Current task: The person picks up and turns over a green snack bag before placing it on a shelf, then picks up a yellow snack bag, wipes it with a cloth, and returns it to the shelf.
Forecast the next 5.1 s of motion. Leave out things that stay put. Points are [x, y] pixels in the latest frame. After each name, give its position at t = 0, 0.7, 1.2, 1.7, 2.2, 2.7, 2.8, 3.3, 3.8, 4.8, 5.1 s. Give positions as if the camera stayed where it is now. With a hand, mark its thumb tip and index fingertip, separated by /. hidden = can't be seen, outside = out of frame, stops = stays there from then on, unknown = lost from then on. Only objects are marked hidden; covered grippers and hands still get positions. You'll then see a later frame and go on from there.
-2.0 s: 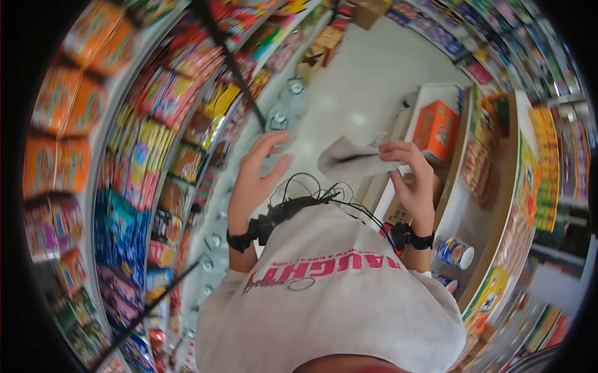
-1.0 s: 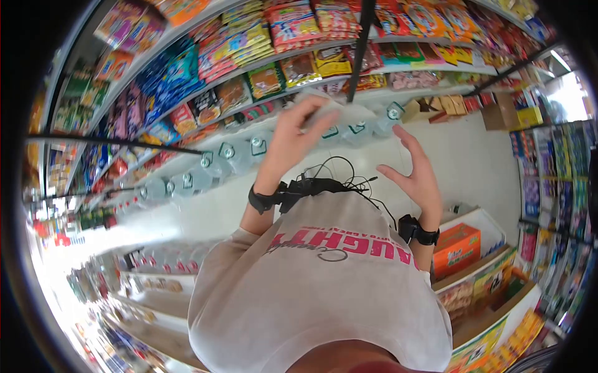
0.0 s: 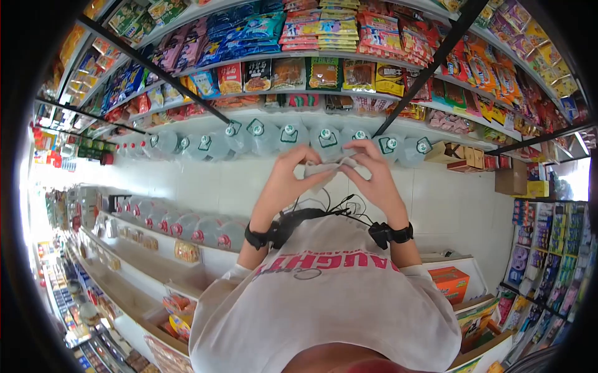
grey-white cloth: [325, 169] [265, 161] [290, 131] [333, 127] [324, 82] [375, 18] [369, 22] [372, 42] [358, 81] [407, 208] [368, 205]
yellow cartoon pony snack bag: [337, 28] [337, 28] [337, 28] [337, 28] [337, 28] [337, 28] [337, 28] [338, 24] [352, 68] [363, 172] [354, 174]
left hand: [325, 175]/[317, 167] [238, 147]/[243, 152] [286, 135]/[293, 130] [324, 144]/[322, 138] [302, 74]/[302, 70] [297, 34]/[297, 23] [308, 32]/[310, 16] [318, 22]/[325, 15] [319, 66]/[333, 59] [367, 170]/[371, 158] [349, 178]/[358, 168]
right hand: [346, 171]/[348, 160] [268, 153]/[276, 144] [298, 169]/[293, 156] [336, 133]/[348, 110] [323, 85]/[332, 90] [369, 19]/[375, 23] [366, 21]/[373, 27] [375, 38]/[377, 40] [363, 66]/[361, 67] [401, 207]/[396, 206] [356, 214]/[374, 188]

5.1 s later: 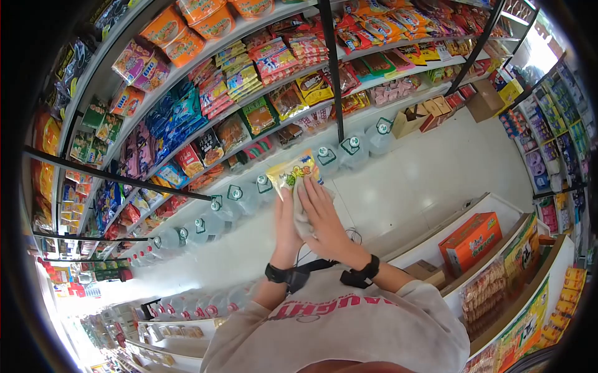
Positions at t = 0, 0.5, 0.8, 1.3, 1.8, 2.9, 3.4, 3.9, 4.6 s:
grey-white cloth: [306, 205] [298, 204] [278, 211] [294, 214] [267, 235] [268, 254] [274, 236] [319, 240] [280, 249]
yellow cartoon pony snack bag: [298, 186] [281, 204] [300, 210] [302, 226] [267, 201] [266, 223] [270, 224] [288, 234] [293, 234]
left hand: [281, 192]/[291, 180] [260, 202]/[272, 190] [274, 211]/[287, 199] [285, 225]/[296, 209] [239, 204]/[257, 192] [229, 217]/[249, 201] [239, 222]/[253, 205] [251, 226]/[270, 216] [262, 230]/[280, 216]
right hand: [303, 219]/[301, 188] [296, 208]/[298, 188] [272, 223]/[271, 201] [289, 213]/[294, 196] [272, 252]/[258, 229] [280, 266]/[256, 245] [269, 250]/[269, 225] [310, 231]/[317, 226] [280, 249]/[278, 232]

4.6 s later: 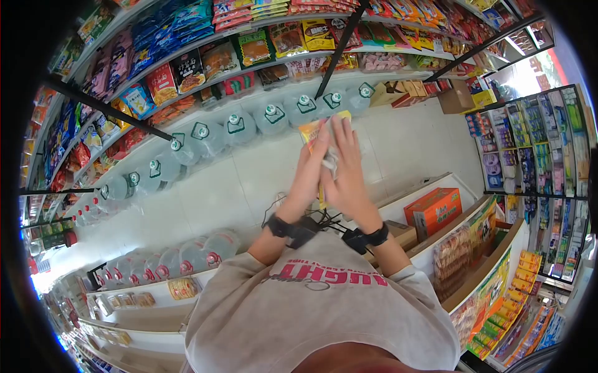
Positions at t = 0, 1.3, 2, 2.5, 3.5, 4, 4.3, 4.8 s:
grey-white cloth: [334, 155] [350, 136] [392, 140] [365, 143] [362, 150] [332, 160] [390, 136] [354, 154]
yellow cartoon pony snack bag: [324, 151] [334, 151] [353, 142] [340, 124] [321, 137] [308, 119] [336, 137] [310, 132]
left hand: [315, 129]/[328, 122] [338, 123]/[343, 112] [332, 125]/[343, 125] [350, 142]/[330, 108] [302, 108]/[312, 102] [304, 106]/[310, 100] [327, 123]/[331, 122] [294, 111]/[301, 109]
right hand: [333, 155]/[335, 134] [340, 142]/[341, 117] [371, 128]/[374, 122] [345, 139]/[342, 119] [336, 157]/[338, 142] [329, 167]/[324, 146] [369, 134]/[373, 126] [328, 160]/[330, 151]

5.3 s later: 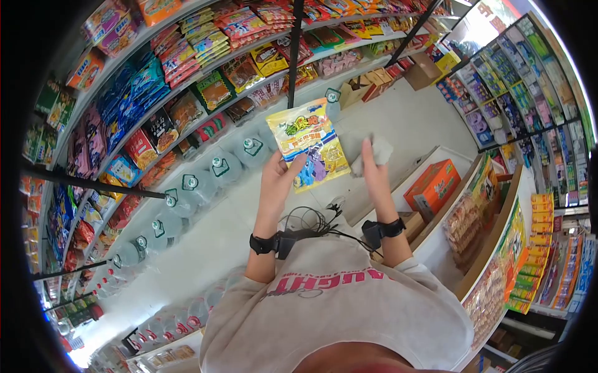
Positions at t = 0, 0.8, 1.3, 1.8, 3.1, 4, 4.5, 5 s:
grey-white cloth: [373, 155] [378, 161] [435, 174] [483, 266] [492, 270] [372, 90] [236, 29] [224, 38]
yellow cartoon pony snack bag: [307, 146] [349, 136] [417, 143] [499, 242] [470, 319] stops
left hand: [304, 158]/[303, 147] [334, 162]/[333, 150] [391, 159]/[388, 146] [469, 216]/[479, 202] [345, 92]/[348, 93] [248, 81]/[249, 81] [208, 55]/[203, 49] [209, 44]/[208, 34]
right hand: [362, 145]/[360, 142] [357, 159]/[355, 151] [427, 172]/[422, 165] [487, 252]/[486, 250] [491, 262]/[494, 267] [371, 83]/[365, 85] [233, 31]/[234, 30] [219, 38]/[223, 38]

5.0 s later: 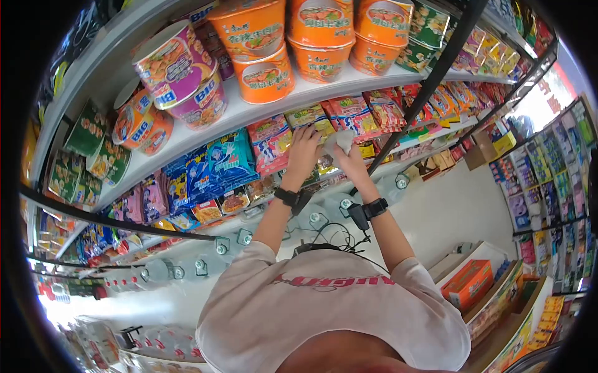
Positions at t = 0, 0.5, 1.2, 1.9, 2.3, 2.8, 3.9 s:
grey-white cloth: [338, 143] [355, 156] [415, 211] [448, 260] [415, 274] [383, 264] [417, 303]
yellow cartoon pony snack bag: [311, 122] [317, 133] [416, 184] [421, 243] [398, 246] [364, 282] [397, 285]
left hand: [320, 145]/[320, 131] [307, 126]/[308, 121] [402, 201]/[416, 191] [433, 254]/[430, 236] [400, 272]/[390, 237] [366, 302]/[369, 268] [403, 281]/[413, 266]
right hand: [335, 145]/[336, 140] [356, 153]/[352, 150] [436, 196]/[420, 188] [442, 266]/[436, 255] [411, 285]/[420, 265] [379, 262]/[382, 247] [411, 308]/[427, 290]

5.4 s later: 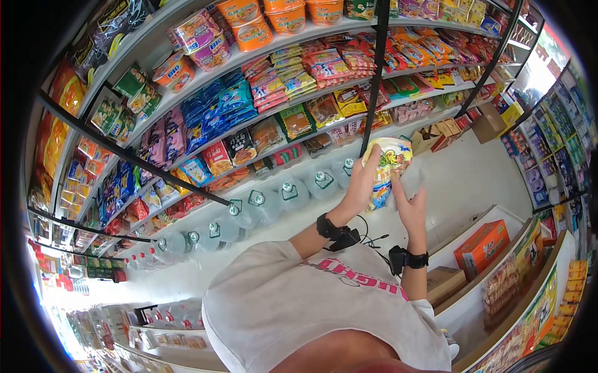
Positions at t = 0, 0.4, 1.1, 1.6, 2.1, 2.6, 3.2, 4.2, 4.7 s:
grey-white cloth: [410, 181] [416, 195] [430, 205] [421, 208] [440, 209] [421, 211] [434, 185] [440, 221] [469, 228]
yellow cartoon pony snack bag: [386, 171] [384, 176] [397, 168] [404, 163] [381, 164] [383, 172] [409, 185] [441, 206] [465, 200]
left hand: [373, 145]/[389, 151] [376, 156]/[382, 152] [387, 166]/[385, 151] [385, 159]/[389, 158] [374, 157]/[383, 153] [375, 161]/[385, 158] [410, 184]/[414, 175] [437, 206]/[443, 184] [454, 206]/[450, 203]
right hand: [397, 178]/[397, 169] [408, 185]/[405, 184] [425, 194]/[424, 187] [408, 202]/[415, 192] [428, 203]/[430, 200] [410, 204]/[411, 197] [421, 183]/[432, 169] [438, 215]/[431, 200] [464, 216]/[461, 209]

